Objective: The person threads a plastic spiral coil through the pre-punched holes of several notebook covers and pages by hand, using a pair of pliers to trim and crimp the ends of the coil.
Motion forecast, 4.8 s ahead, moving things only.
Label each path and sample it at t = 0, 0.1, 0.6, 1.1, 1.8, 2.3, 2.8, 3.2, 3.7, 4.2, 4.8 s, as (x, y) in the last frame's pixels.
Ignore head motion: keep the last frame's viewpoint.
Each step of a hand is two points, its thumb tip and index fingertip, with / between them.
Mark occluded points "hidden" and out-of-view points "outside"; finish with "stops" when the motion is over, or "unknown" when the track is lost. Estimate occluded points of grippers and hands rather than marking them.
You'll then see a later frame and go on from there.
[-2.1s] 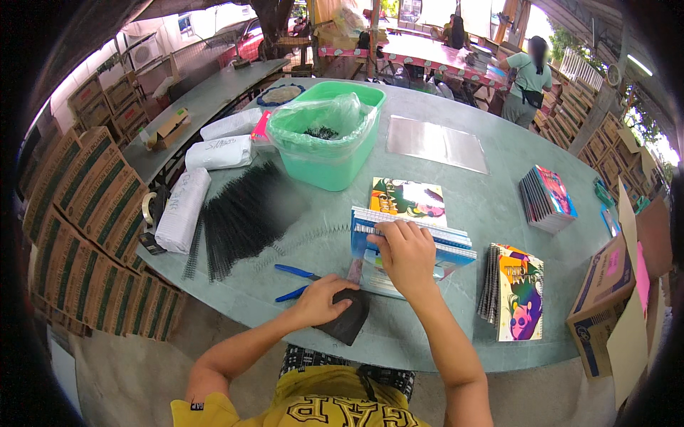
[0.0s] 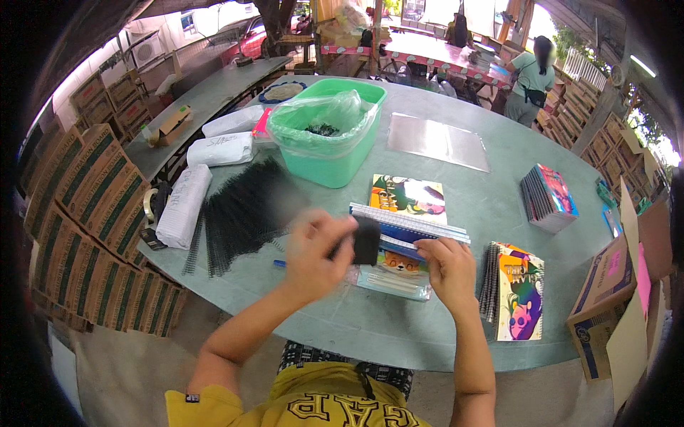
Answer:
black rubber pad: (361, 241) (352, 288) (331, 226) (360, 269) (367, 230) (395, 262) (405, 283) (419, 254) (437, 248) (404, 306) (404, 306)
notebook with blue back and girl illustration: (398, 243) (391, 244) (410, 249) (407, 237) (406, 242) (407, 241) (408, 244) (427, 252) (437, 251) (402, 246) (399, 243)
black spiral coil: hidden (324, 224) (325, 221) (325, 218) (325, 221) (325, 223) (362, 224) stops
left hand: (355, 254)/(363, 239) (353, 267)/(363, 255) (320, 220)/(315, 195) (355, 254)/(368, 244) (363, 241)/(375, 226) (380, 253)/(395, 240) (393, 258)/(410, 246) (403, 253)/(416, 241) (418, 245)/(433, 229) (430, 268)/(433, 256) (435, 256)/(428, 246)
right hand: (425, 252)/(421, 246) (423, 251)/(420, 244) (376, 234)/(380, 224) (400, 240)/(401, 226) (417, 248)/(417, 241) (421, 252)/(418, 239) (444, 256)/(444, 248) (443, 256)/(442, 250) (447, 254)/(443, 249) (437, 256)/(441, 248) (440, 258)/(443, 248)

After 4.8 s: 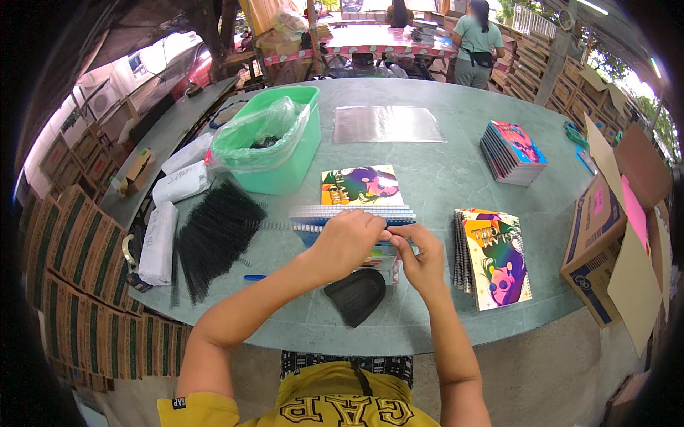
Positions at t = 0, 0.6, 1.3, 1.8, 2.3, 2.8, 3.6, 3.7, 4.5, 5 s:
black rubber pad: (357, 296) (357, 296) (387, 270) (377, 303) stops
notebook with blue back and girl illustration: (347, 235) (351, 233) (351, 236) (355, 237) (353, 236) (359, 237) stops
black spiral coil: (305, 227) (307, 223) (319, 227) (321, 227) (320, 227) (325, 228) (330, 224) (334, 227) (346, 227) (350, 228)
left hand: (385, 240)/(376, 232) (381, 259)/(373, 247) (376, 261)/(394, 248) (389, 251)/(391, 234) (392, 243)/(386, 231) (375, 243)/(366, 231) (375, 234)/(369, 227) (367, 242)/(362, 233) (357, 235)/(359, 224) (338, 226)/(336, 208)
right hand: (394, 241)/(394, 230) (391, 237)/(396, 229) (410, 237)/(409, 234) (394, 246)/(397, 234) (391, 239)/(396, 232) (390, 243)/(395, 233) (392, 240)/(394, 232) (394, 239)/(397, 231) stops

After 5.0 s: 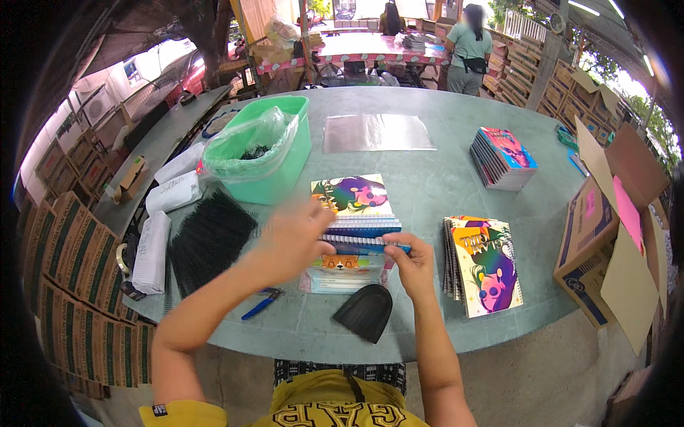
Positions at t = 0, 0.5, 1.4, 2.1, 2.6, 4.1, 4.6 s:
blue-handled pliers: (263, 302) (263, 302) (263, 302) (263, 302) (263, 302) (259, 256) (256, 248)
notebook with blue back and girl illustration: (351, 246) (344, 244) (355, 246) (355, 246) (337, 242) (346, 240) (345, 243)
left hand: (324, 237)/(322, 219) (270, 234)/(269, 222) (355, 248)/(353, 235) (340, 253)/(344, 238) (403, 258)/(403, 243) (285, 269)/(296, 258) (286, 260)/(287, 243)
right hand: (385, 250)/(385, 240) (390, 245)/(390, 237) (387, 244)/(389, 239) (392, 249)/(390, 237) (395, 252)/(392, 245) (300, 235)/(284, 215) (301, 233)/(289, 221)

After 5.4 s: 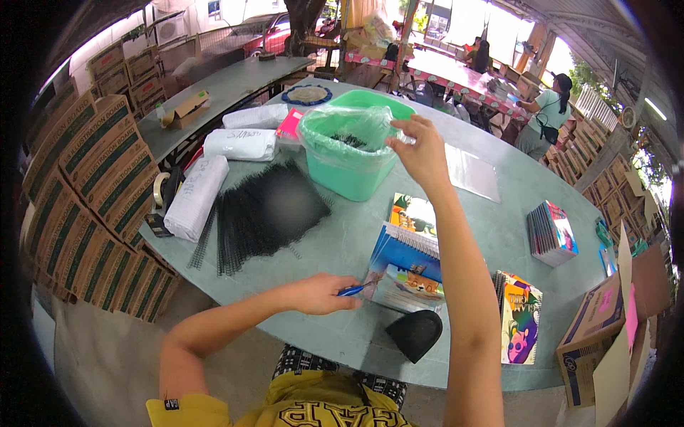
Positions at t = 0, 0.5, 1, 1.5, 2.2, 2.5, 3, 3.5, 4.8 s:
blue-handled pliers: (356, 288) (342, 278) (356, 282) (312, 276) (312, 276) (312, 276) (312, 276) (312, 276) (338, 279)
notebook with blue back and girl illustration: (411, 256) (415, 254) (525, 317) (514, 312) stops
black spiral coil: (413, 241) (414, 241) (498, 309) hidden hidden hidden hidden hidden hidden
black spiral coil: hidden hidden hidden hidden (226, 175) (355, 216) (353, 251) (321, 260) (344, 233)
left hand: (356, 305)/(354, 290) (325, 287)/(324, 271) (329, 289)/(326, 269) (262, 226)/(260, 219) (235, 175)/(231, 173) (353, 224)/(351, 222) (368, 252)/(368, 242) (370, 248)/(367, 238) (329, 303)/(340, 283)
right hand: (393, 149)/(402, 140) (444, 261)/(446, 250) (504, 301)/(514, 287) (484, 251)/(472, 254) (465, 250)/(470, 239) (392, 261)/(393, 245) (376, 249)/(389, 244) (379, 252)/(384, 242) (382, 241)/(390, 234)

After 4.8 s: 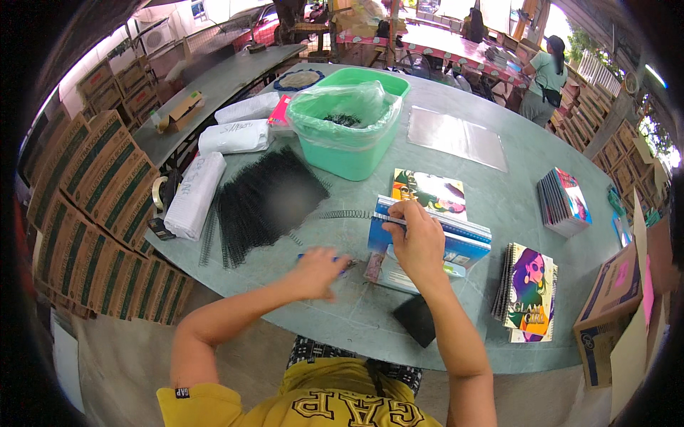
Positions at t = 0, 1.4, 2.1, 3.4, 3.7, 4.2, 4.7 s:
black rubber pad: (416, 320) (416, 320) (376, 241) (415, 274) (428, 252) (415, 284) (461, 232)
blue-handled pliers: (342, 263) (353, 267) (347, 293) stops
notebook with blue back and girl illustration: (430, 239) (429, 235) (414, 238) (418, 239) (430, 243) (411, 235) (439, 248)
black spiral coil: (342, 215) (347, 205) hidden (375, 213) (382, 214) (391, 216) hidden
left hand: (336, 288)/(346, 267) (340, 279)/(333, 266) (369, 243)/(369, 221) (413, 239)/(424, 225) (415, 225)/(423, 209) (419, 260)/(432, 246) (437, 211)/(444, 193)
right hand: (383, 220)/(391, 212) (385, 218)/(393, 209) (442, 244)/(449, 240) (449, 245)/(452, 237) (464, 250)/(465, 245) (463, 248)/(463, 242) (483, 248)/(466, 245)

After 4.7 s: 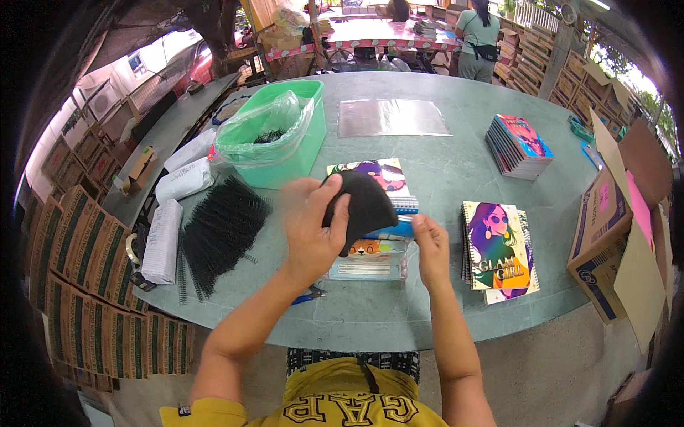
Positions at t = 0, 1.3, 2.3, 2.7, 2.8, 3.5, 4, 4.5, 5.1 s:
black rubber pad: (361, 208) (381, 314) stops
blue-handled pliers: (309, 295) (309, 295) (309, 295) (309, 295) (309, 295) (301, 293) (294, 234) (289, 244) (300, 295)
notebook with blue back and girl illustration: (387, 230) (374, 232) (352, 231) (348, 229) (348, 229) (356, 230) (355, 229) (362, 228) (344, 221)
black spiral coil: hidden (338, 228) (333, 224) (342, 220) (344, 220) (342, 224) (353, 218) (367, 221) (343, 205)
left hand: (340, 195)/(336, 177) (373, 235)/(369, 219) (397, 238)/(392, 227) (414, 239)/(411, 228) (414, 242)/(414, 231) (290, 304)/(299, 283) (297, 249)/(302, 241) (298, 247)/(294, 253) (303, 307)/(299, 287)
right hand: (419, 217)/(403, 219) (399, 235)/(396, 224) (405, 234)/(406, 222) (407, 238)/(407, 232) (408, 238)/(408, 233) (323, 238)/(324, 220) (305, 226)/(288, 218) (306, 223)/(307, 215) (323, 190)/(325, 155)

